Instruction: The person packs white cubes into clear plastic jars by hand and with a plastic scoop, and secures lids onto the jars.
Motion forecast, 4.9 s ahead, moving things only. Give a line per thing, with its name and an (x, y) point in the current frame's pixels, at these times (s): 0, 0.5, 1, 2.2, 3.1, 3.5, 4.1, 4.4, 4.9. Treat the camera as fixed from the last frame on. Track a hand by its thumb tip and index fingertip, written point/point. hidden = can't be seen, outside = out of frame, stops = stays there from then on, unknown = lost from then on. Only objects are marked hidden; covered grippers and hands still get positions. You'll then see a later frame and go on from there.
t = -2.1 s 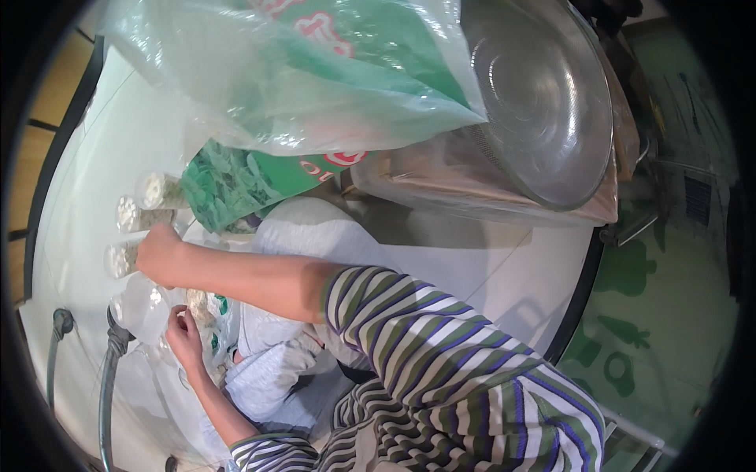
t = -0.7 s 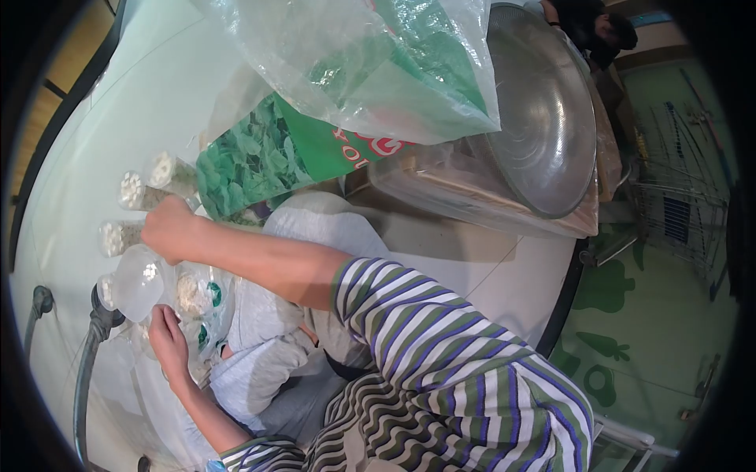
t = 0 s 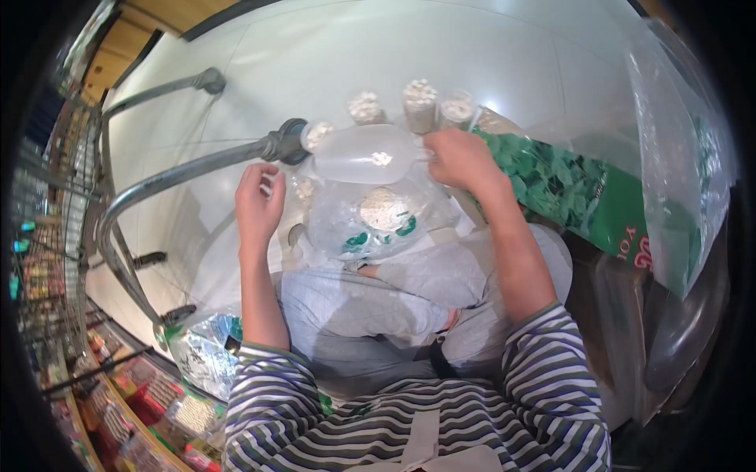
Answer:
translucent plastic scoop: (366, 155) (384, 144) (386, 146) (368, 147) (404, 196) stops
left hand: (282, 177)/(275, 172) (291, 184)/(255, 164) (298, 201)/(266, 178) (307, 190)/(281, 171) (333, 184)/(324, 170) (335, 179)/(325, 162) (320, 170)/(307, 149) (319, 169)/(307, 148) (367, 206)/(364, 194)
right hand: (440, 163)/(435, 155) (426, 164)/(430, 141) (418, 167)/(427, 146) (358, 148)/(364, 122) (441, 200)/(435, 185) (333, 213)/(311, 242) (165, 370)/(176, 393) (167, 379)/(180, 399) (260, 155)/(264, 155)

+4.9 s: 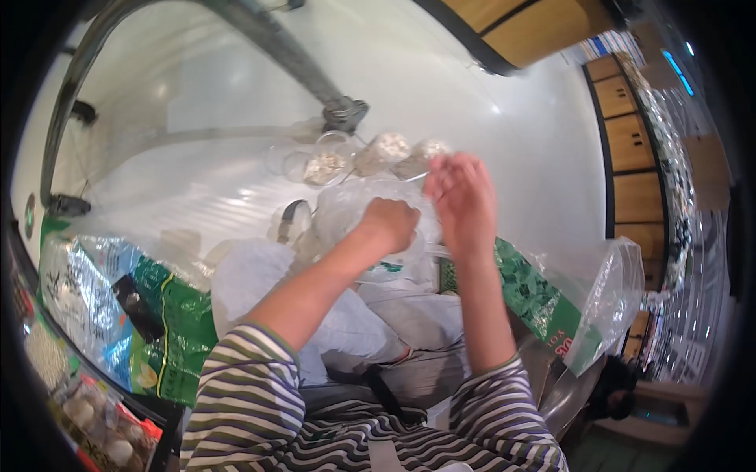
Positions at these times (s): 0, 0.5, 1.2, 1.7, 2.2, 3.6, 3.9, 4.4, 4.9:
translucent plastic scoop: (369, 227) (369, 227) (369, 227) (369, 227) (369, 227) (369, 227) (374, 245) (370, 226) (367, 224)
clear plastic jar full of white cubes: (383, 155) (381, 144) (458, 222) (453, 244) (451, 236) (408, 170) (409, 183) (408, 231) (400, 232)
left hand: (410, 236)/(406, 223) (398, 234)/(393, 231) (459, 249)/(465, 196) (446, 274)/(457, 231) (439, 263)/(443, 220) (426, 203)/(409, 148) (419, 213)/(408, 159) (400, 248)/(420, 210) (390, 247)/(410, 212)
right hand: (469, 164)/(451, 158) (378, 148)/(399, 121) (455, 222)/(472, 196) (459, 255)/(471, 216) (461, 252)/(474, 214) (425, 233)/(431, 227) (433, 255)/(443, 252) (442, 239)/(442, 242) (434, 239)/(436, 242)

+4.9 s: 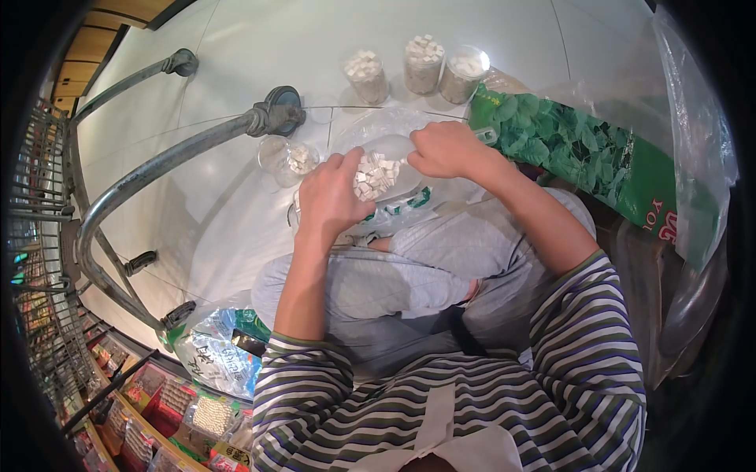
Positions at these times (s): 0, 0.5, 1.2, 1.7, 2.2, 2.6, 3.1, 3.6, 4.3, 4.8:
translucent plastic scoop: (393, 163) (388, 165) (381, 166) (381, 166) (380, 167) (375, 167) (369, 156) (362, 146) (370, 166) (375, 169)
clear plastic jar full of white cubes: (366, 179) (357, 183) (353, 183) (349, 189) (349, 190) (345, 192) (338, 191) (259, 185) (266, 197) (267, 193)
left hand: (366, 200)/(360, 154) (366, 199)/(358, 151) (362, 198)/(355, 150) (358, 204)/(352, 155) (356, 205)/(349, 158) (352, 205)/(346, 159) (348, 214)/(325, 159) (302, 198)/(237, 159) (308, 206)/(240, 161) (310, 206)/(243, 159)
right hand: (417, 156)/(430, 153) (417, 154)/(430, 151) (417, 157)/(428, 153) (416, 155)/(430, 153) (401, 163)/(430, 151) (398, 146)/(427, 149) (421, 135)/(444, 138) (450, 122)/(472, 130) (439, 156)/(450, 133) (444, 153)/(460, 136)

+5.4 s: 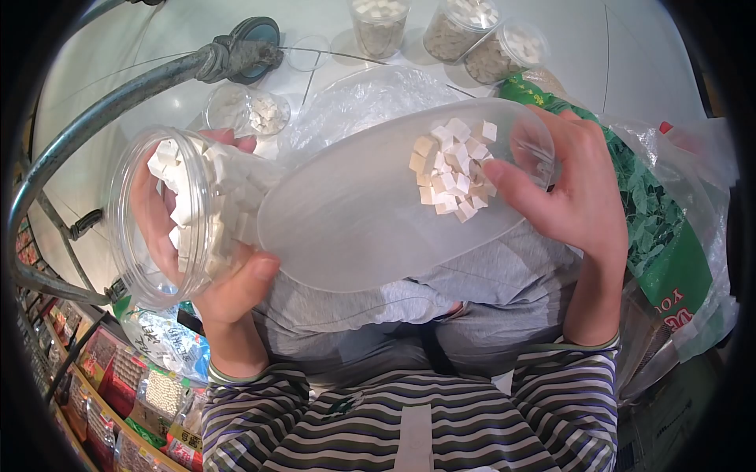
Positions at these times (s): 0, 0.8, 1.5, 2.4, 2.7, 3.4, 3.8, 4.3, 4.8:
translucent plastic scoop: (399, 195) (394, 196) (341, 178) (306, 217) (306, 217) (306, 217) (341, 199) (297, 210) (96, 231)
clear plastic jar full of white cubes: (189, 215) (192, 187) (174, 169) (185, 186) (201, 174) (188, 181) (221, 150) (316, 224) (367, 271)
left hand: (266, 257)/(161, 136) (262, 225)/(165, 130) (231, 200)/(146, 127) (255, 225)/(148, 134) (256, 193)/(150, 121) (242, 206)/(155, 131) (274, 180)/(192, 108) (333, 259)/(293, 165) (366, 299)/(358, 227)
right hand: (489, 175)/(509, 142) (484, 152)/(502, 161) (419, 146)/(429, 142) (403, 172)/(400, 171) (404, 173)/(401, 169) (417, 112)/(417, 105) (420, 170)/(437, 158) (436, 132)/(452, 147) (335, 28)/(376, 47)

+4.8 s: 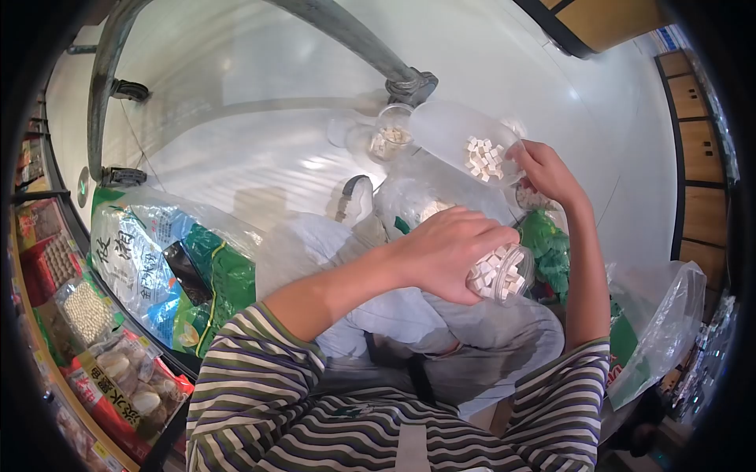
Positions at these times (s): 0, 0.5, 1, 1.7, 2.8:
translucent plastic scoop: (463, 142) (429, 125) (423, 125) (440, 112) (587, 211)
clear plastic jar full of white cubes: (496, 269) (494, 263) (494, 255) (493, 254) (495, 214)
left hand: (476, 289)/(511, 244) (475, 280)/(510, 232) (474, 275)/(510, 223) (474, 275)/(510, 222) (501, 248)/(502, 177)
right hand: (515, 147)/(516, 166) (508, 120)/(520, 141) (507, 116)/(522, 134) (511, 104)/(524, 115) (557, 216)/(552, 224)

